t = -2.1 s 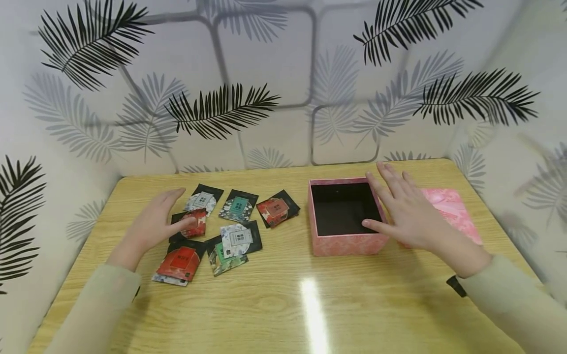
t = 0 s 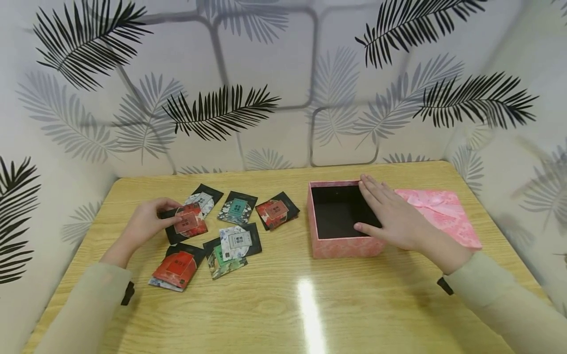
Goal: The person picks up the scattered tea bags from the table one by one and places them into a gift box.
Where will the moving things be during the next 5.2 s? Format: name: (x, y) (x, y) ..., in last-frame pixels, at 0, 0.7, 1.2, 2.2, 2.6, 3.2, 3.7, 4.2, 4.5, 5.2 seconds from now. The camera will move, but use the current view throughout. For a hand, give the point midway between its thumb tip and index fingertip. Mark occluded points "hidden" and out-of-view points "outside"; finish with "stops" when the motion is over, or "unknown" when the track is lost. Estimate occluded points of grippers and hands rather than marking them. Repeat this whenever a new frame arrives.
red floral tea bag: (184, 222) (202, 202) (251, 188) (335, 198) (341, 201) (340, 221) (339, 224) stops
left hand: (192, 210) (205, 187) (251, 173) (330, 179) (337, 186) (339, 205) (340, 203) (326, 193) (305, 184) (240, 165)

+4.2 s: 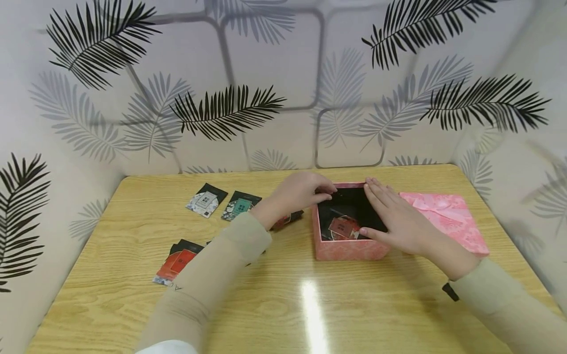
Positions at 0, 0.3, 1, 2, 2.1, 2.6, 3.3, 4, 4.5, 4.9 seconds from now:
white and black tea bag: (206, 201) (206, 201) (206, 201) (206, 201) (206, 201) (208, 199) (205, 200) (202, 194) (220, 184) (253, 180)
left hand: (330, 194) (309, 185) (245, 165) (210, 187) (210, 189) (211, 194) (208, 191) (203, 182) (220, 168) (255, 163)

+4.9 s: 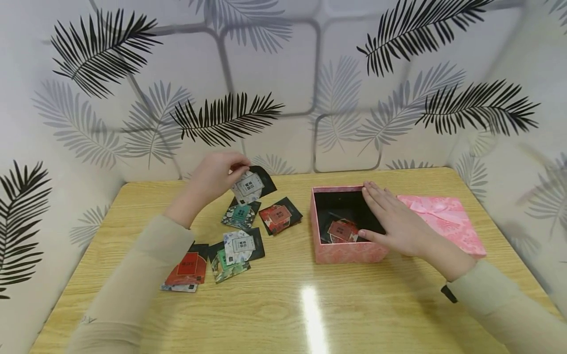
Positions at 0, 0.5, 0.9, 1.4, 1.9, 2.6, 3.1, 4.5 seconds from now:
white and black tea bag: (252, 185) (298, 189) (325, 193) (343, 205) (340, 222) (341, 231) stops
left hand: (254, 168) (300, 172) (327, 176) (345, 188) (343, 205) (346, 215) (340, 208) (238, 195)

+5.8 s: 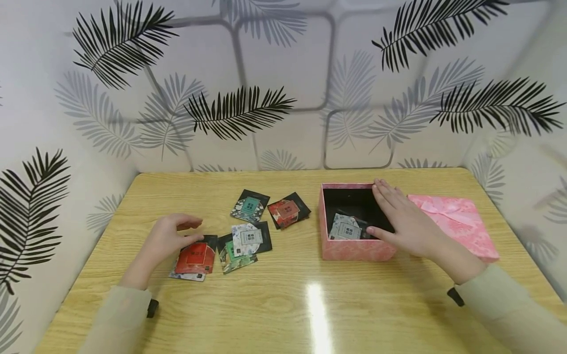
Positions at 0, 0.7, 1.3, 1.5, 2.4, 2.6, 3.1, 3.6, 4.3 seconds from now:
red and black tea bag: (196, 255) (196, 254) (196, 253) (195, 252) (199, 239) (200, 232) (223, 211) (261, 193) (321, 181)
left hand: (211, 224) (208, 236) (208, 234) (206, 232) (202, 220) (204, 213) (226, 193) (264, 177) (319, 165)

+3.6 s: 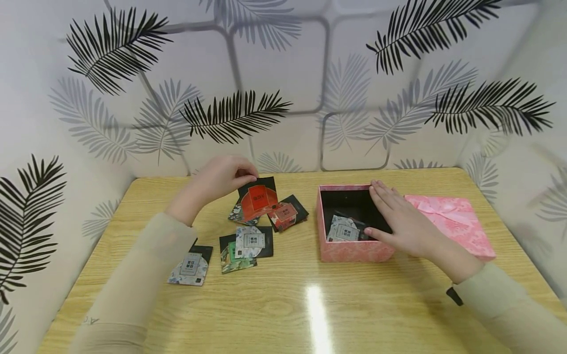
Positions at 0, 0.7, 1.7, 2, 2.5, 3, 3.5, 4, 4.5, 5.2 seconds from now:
red and black tea bag: (259, 198) (317, 184) (348, 213) (347, 224) (348, 229) stops
left hand: (261, 180) (316, 168) (348, 200) (349, 210) (347, 215) (342, 206) (316, 191) (278, 191) (245, 196) (213, 216)

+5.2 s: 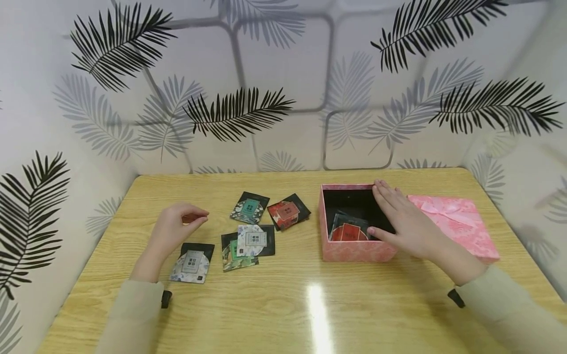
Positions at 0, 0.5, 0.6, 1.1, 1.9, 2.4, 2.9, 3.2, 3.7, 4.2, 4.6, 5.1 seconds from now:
white and black tea bag: (192, 263) (192, 263) (192, 263) (192, 263) (191, 260) (192, 252) (196, 238) (200, 227) (215, 203) (258, 187) (291, 179) (334, 181)
left hand: (215, 214) (206, 224) (205, 227) (204, 237) (205, 242) (205, 238) (205, 222) (205, 212) (222, 190) (263, 176) (295, 169) (331, 171)

